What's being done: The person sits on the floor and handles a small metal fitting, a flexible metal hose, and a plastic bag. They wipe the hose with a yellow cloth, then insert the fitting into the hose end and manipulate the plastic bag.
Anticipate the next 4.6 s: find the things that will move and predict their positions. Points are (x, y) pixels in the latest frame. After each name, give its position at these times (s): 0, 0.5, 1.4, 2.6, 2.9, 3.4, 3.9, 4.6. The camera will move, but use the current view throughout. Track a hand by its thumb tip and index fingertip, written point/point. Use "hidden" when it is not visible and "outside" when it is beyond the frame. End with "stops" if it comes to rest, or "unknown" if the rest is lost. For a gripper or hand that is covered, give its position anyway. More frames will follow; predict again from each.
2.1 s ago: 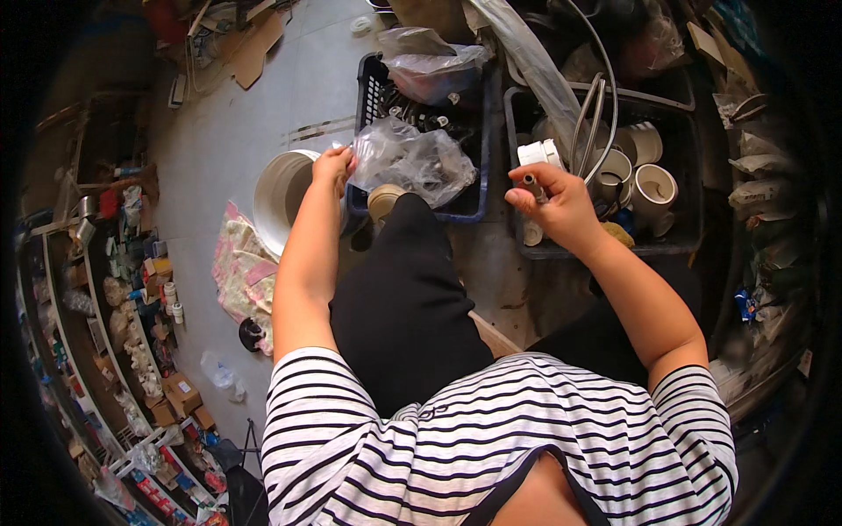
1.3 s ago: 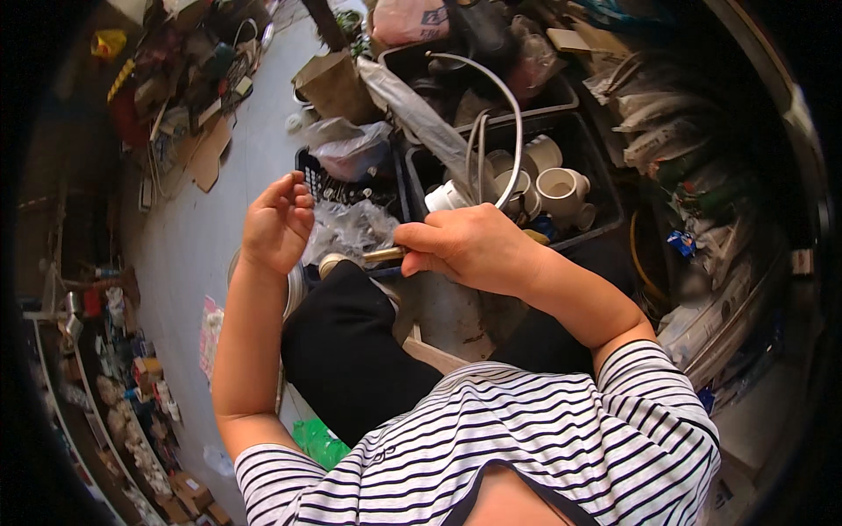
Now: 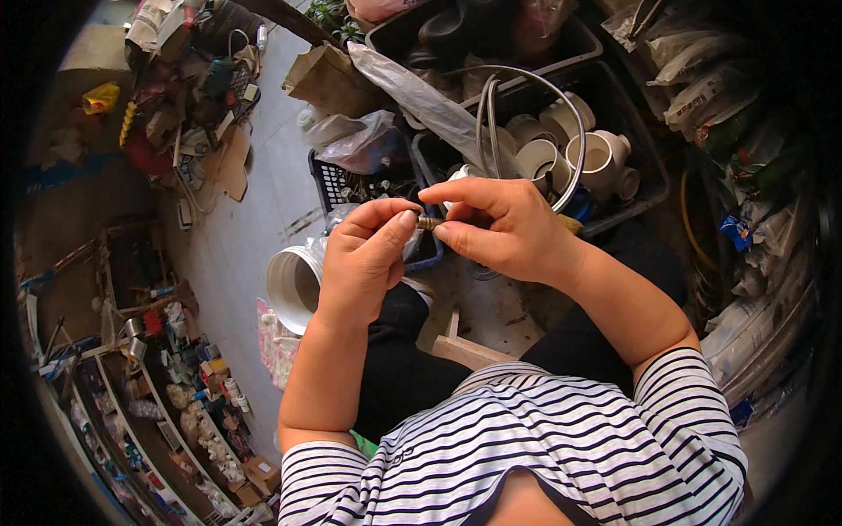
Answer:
braided metal hose with brass fitting: (572, 107) (573, 111) (572, 115) (588, 117) (590, 119) (586, 118) stops
left hand: (404, 216)/(413, 209) (413, 231)/(417, 219) (415, 217)/(415, 213) (416, 217)/(414, 210) (421, 222)/(424, 213) (420, 221)/(421, 214) (425, 217)/(422, 216) (412, 206)/(411, 196)
right hand: (449, 230)/(429, 200) (452, 242)/(425, 214) (452, 222)/(434, 203) (457, 229)/(443, 210) (457, 227)/(438, 205) (457, 223)/(448, 210) (450, 214)/(446, 199) (446, 207)/(447, 183)

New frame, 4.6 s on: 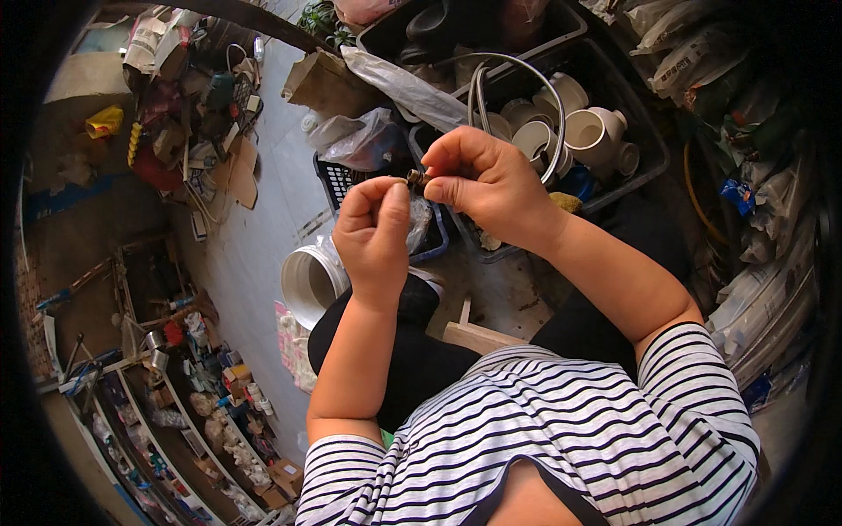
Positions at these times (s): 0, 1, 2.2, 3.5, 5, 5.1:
braided metal hose with brass fitting: (555, 93) (537, 93) (537, 97) (525, 106) (541, 106) (541, 106)
left hand: (399, 190)/(398, 181) (394, 214)/(410, 193) (391, 233)/(403, 205) (406, 234)/(414, 214) (395, 230)/(403, 207) (395, 228)/(404, 205)
right hand: (430, 188)/(429, 165) (431, 225)/(435, 227) (409, 221)/(418, 241) (425, 220)/(436, 250) (422, 230)/(420, 234) (422, 228)/(419, 232)

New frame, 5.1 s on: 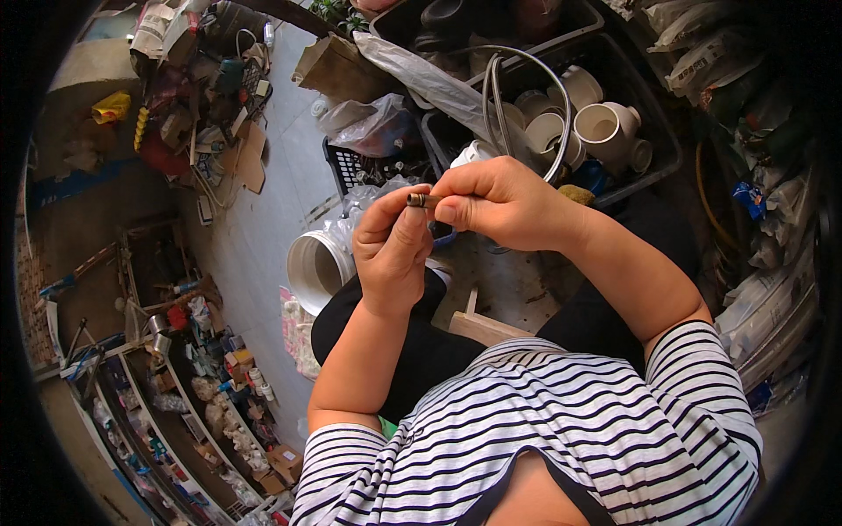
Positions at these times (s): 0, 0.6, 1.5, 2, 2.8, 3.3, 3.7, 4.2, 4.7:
left hand: (409, 212)/(419, 189) (365, 181)/(413, 164) (377, 179)/(423, 166) (431, 203)/(434, 194) (410, 199)/(410, 187) (415, 204)/(417, 192) (424, 201)/(421, 192) (429, 201)/(424, 195) (436, 194)/(434, 186)
right hand: (438, 213)/(434, 217) (445, 208)/(448, 198) (444, 218)/(442, 207) (444, 194)/(448, 194) (443, 202)/(432, 183) (443, 204)/(426, 189) (443, 198)/(432, 186) (442, 192)/(435, 182) (438, 187)/(437, 178)

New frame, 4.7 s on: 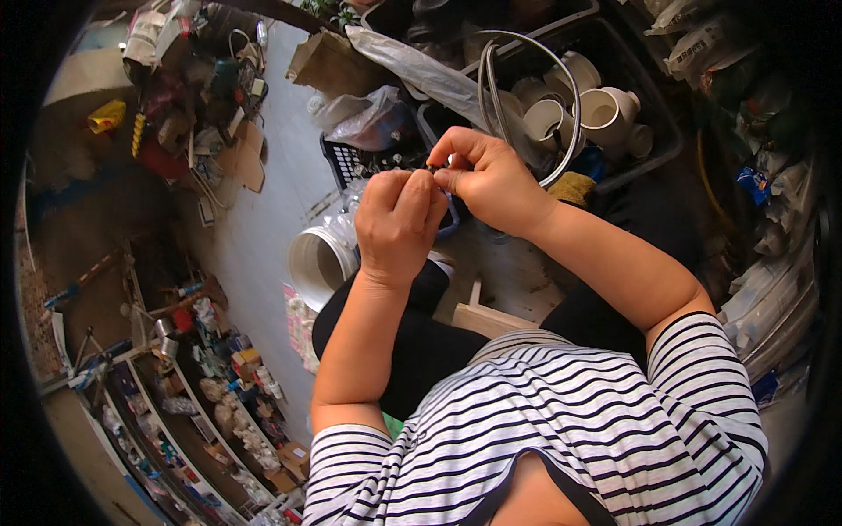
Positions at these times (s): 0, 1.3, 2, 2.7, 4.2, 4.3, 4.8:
braided metal hose with brass fitting: (572, 82) (568, 75) (472, 178) (444, 148) outside outside outside
left hand: (432, 186)/(429, 177) (418, 225)/(414, 199) (345, 321)/(319, 319) (390, 388)/(376, 382) (461, 95)/(456, 106) (497, 66)/(494, 81) outside
right hand: (433, 178)/(432, 170) (428, 220)/(413, 161) (494, 77)/(490, 84) (465, 65)/(474, 51) outside unknown

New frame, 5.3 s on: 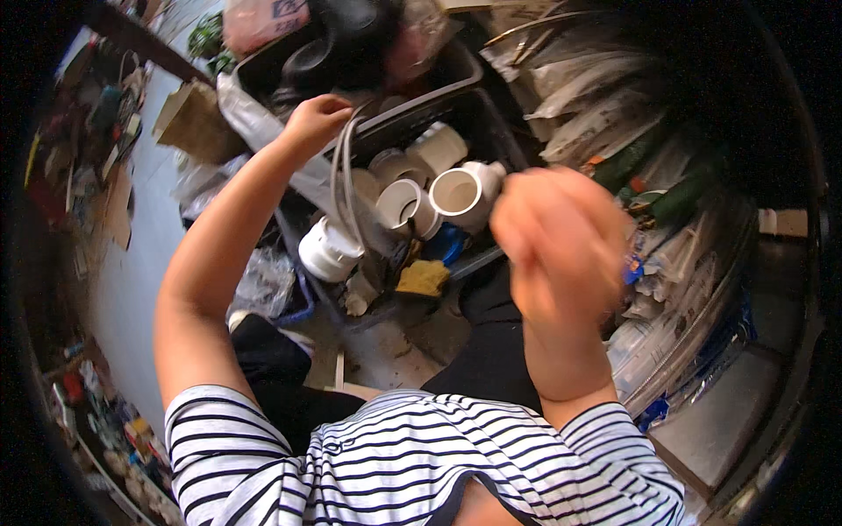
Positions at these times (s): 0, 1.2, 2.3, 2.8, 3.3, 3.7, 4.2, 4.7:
braided metal hose with green clip: (349, 171) (349, 171) (349, 171) (353, 181) (350, 194) (355, 199) (374, 254) (346, 260)
yellow cloth: (422, 277) (427, 273) hidden hidden (432, 238) (371, 279) (427, 175) (367, 225)
left hand: (355, 108)/(353, 109) (404, 278)/(405, 267) (346, 237)/(349, 244) (386, 261)/(385, 262) (322, 250)/(368, 261) (377, 326)/(380, 330) (357, 392)/(356, 387) (331, 359)/(338, 381)
right hand: (515, 207)/(503, 218) (469, 176)/(471, 202) unknown

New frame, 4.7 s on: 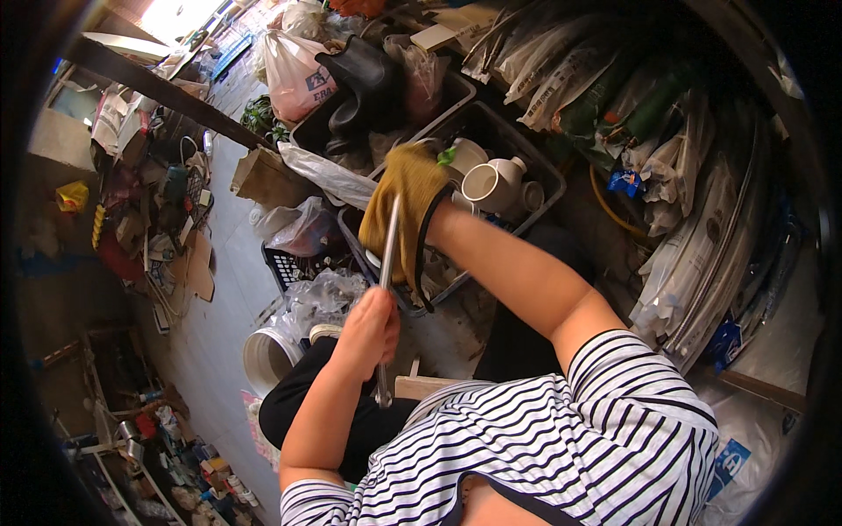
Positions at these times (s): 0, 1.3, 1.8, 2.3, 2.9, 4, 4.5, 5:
braided metal hose with green clip: (393, 230) (417, 174) (403, 211) (409, 206) (402, 215) (404, 204) (418, 176) (385, 187)
yellow cloth: (405, 204) (476, 125) (477, 130) (471, 132) (457, 144) (427, 200) (448, 179) (457, 173)
left hand: (382, 290)/(390, 315) (392, 219)/(398, 242) (361, 257)/(361, 292) (353, 253)/(358, 294) (371, 233)/(388, 265) (380, 282)/(381, 294) (351, 289)/(360, 298) (338, 266)/(361, 265)
right hand: (396, 194)/(403, 186) (424, 144)/(430, 126) (439, 131)/(446, 117) (453, 124)/(458, 118) (437, 145)/(445, 136) (406, 191)/(413, 182) (454, 141)/(456, 139) (424, 173)/(429, 163)

